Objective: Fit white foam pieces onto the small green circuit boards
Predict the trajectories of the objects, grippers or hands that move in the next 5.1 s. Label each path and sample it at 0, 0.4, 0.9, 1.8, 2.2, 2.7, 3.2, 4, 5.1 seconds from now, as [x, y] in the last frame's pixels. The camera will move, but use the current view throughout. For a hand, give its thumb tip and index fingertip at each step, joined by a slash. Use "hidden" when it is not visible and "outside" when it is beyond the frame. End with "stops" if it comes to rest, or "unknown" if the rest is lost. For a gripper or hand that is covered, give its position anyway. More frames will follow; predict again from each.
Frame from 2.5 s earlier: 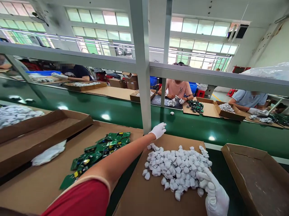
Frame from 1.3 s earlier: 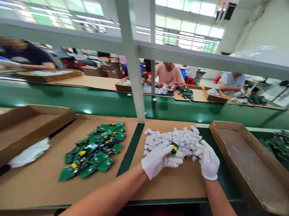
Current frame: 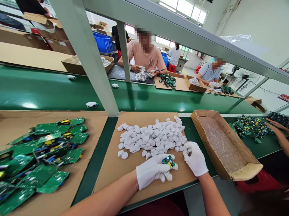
left hand: [172, 168]/[174, 160] [173, 167]/[173, 160] [173, 167]/[174, 159] [173, 167]/[174, 158] [172, 166]/[174, 158] [172, 165]/[173, 158] [172, 166]/[173, 157] [171, 162]/[171, 153] [171, 160]/[175, 155]
right hand: [186, 152]/[186, 146] [186, 149]/[186, 146] [186, 146]/[187, 140] [186, 146]/[188, 144] [192, 145]/[192, 142] [181, 178]/[179, 161] [180, 179]/[180, 160] [189, 163]/[187, 156] [176, 161]/[172, 156]

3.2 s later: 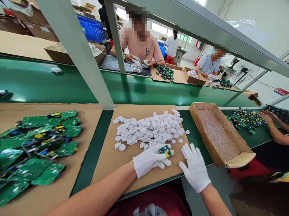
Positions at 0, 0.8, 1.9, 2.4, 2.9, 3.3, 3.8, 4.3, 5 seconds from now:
small green circuit board: [165, 151] [164, 148] [164, 148] [164, 145] [160, 144] [165, 144] [162, 145] [163, 146] [166, 144]
left hand: [170, 156]/[172, 148] [169, 153]/[169, 144] [169, 151]/[173, 146] [170, 150]/[171, 150] [168, 147]/[166, 150] [164, 143]/[171, 144] [165, 144]/[168, 147] [169, 147]/[167, 152] [171, 147]/[175, 151]
right hand: [178, 168]/[178, 151] [187, 154]/[185, 147] [174, 151]/[170, 147] [170, 150]/[166, 145] [162, 157]/[166, 139] [164, 146]/[165, 135] [166, 151]/[167, 138] [168, 153]/[169, 137] [170, 145]/[166, 136]

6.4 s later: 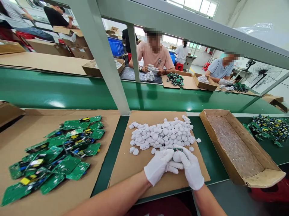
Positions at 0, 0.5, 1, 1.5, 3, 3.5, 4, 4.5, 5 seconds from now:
small green circuit board: [178, 151] [174, 151] [175, 151] [181, 153] [120, 103] stops
small green circuit board: hidden hidden hidden hidden hidden [95, 118] [124, 116] [173, 152] [173, 153]
white foam piece: [177, 157] [174, 157] [174, 157] [181, 158] [119, 101] stops
left hand: [176, 151]/[178, 160] [179, 151]/[181, 161] [177, 151]/[180, 156] [181, 155]/[182, 154] [106, 121]/[111, 115] [97, 114]/[97, 112] [127, 118]/[128, 116] [174, 145]/[179, 144] [179, 161]/[179, 151]
right hand: [178, 152]/[174, 145] [177, 151]/[174, 144] [177, 151]/[174, 143] [188, 148]/[184, 139] unknown

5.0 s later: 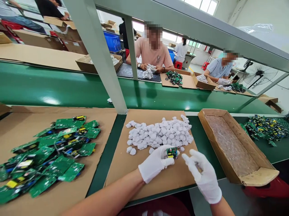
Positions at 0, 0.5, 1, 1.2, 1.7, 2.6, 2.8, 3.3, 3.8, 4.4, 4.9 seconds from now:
white foam piece: [191, 158] [177, 157] hidden hidden hidden hidden hidden hidden hidden hidden [173, 159]
left hand: [177, 161]/[177, 151] [176, 164]/[179, 150] [179, 157]/[180, 156] [178, 156]/[178, 157] [175, 152]/[178, 157] [178, 156]/[177, 157] [176, 152]/[179, 157] [177, 155]/[181, 156] [174, 156]/[178, 153] [177, 155]/[182, 151] [178, 156]/[182, 154]
right hand: [188, 161]/[188, 151] [178, 159]/[177, 157] [176, 158]/[174, 153] [171, 160]/[170, 152] [173, 155]/[177, 141] [176, 161]/[181, 141] [172, 157]/[175, 141] [177, 152]/[171, 146] [175, 155]/[173, 142] [176, 153]/[172, 143] [176, 151]/[169, 145]

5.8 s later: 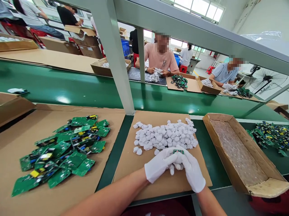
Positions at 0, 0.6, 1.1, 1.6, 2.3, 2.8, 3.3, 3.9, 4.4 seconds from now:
small green circuit board: [178, 152] [180, 154] [189, 152] [155, 101] [127, 106] stops
white foam piece: [178, 158] [180, 159] [183, 154] [159, 133] [126, 104] stops
white foam piece: hidden hidden hidden hidden hidden hidden hidden [187, 162] [185, 152]
left hand: [183, 157]/[186, 161] [183, 157]/[187, 161] [180, 152]/[179, 150] [156, 102]/[154, 100] [123, 129]/[129, 122] [100, 153]/[107, 143] unknown
right hand: [181, 154]/[175, 146] [179, 158]/[175, 148] [195, 145]/[198, 138] [192, 146]/[194, 146] [200, 151]/[199, 149] [193, 172]/[195, 157] [195, 164]/[196, 153] [187, 163]/[187, 156] [187, 157]/[185, 150]

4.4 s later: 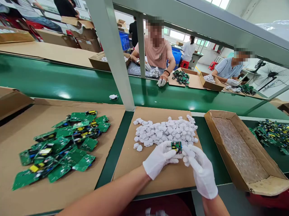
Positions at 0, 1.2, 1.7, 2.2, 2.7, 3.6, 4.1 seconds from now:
small green circuit board: [177, 146] [173, 147] [173, 148] [174, 148] [178, 148] [177, 155] [179, 150]
white foam piece: [186, 149] hidden hidden [181, 150] [178, 153] [178, 154] [179, 155]
left hand: [179, 151]/[180, 145] [179, 150]/[181, 152] [181, 152]/[179, 153] [179, 150]/[180, 155] [179, 151]/[184, 155] [179, 156]/[183, 153] [182, 155]/[187, 155]
right hand: [189, 155]/[186, 147] [177, 158]/[177, 145] [176, 154]/[174, 150] [180, 156]/[185, 137] [177, 151]/[176, 142] stops

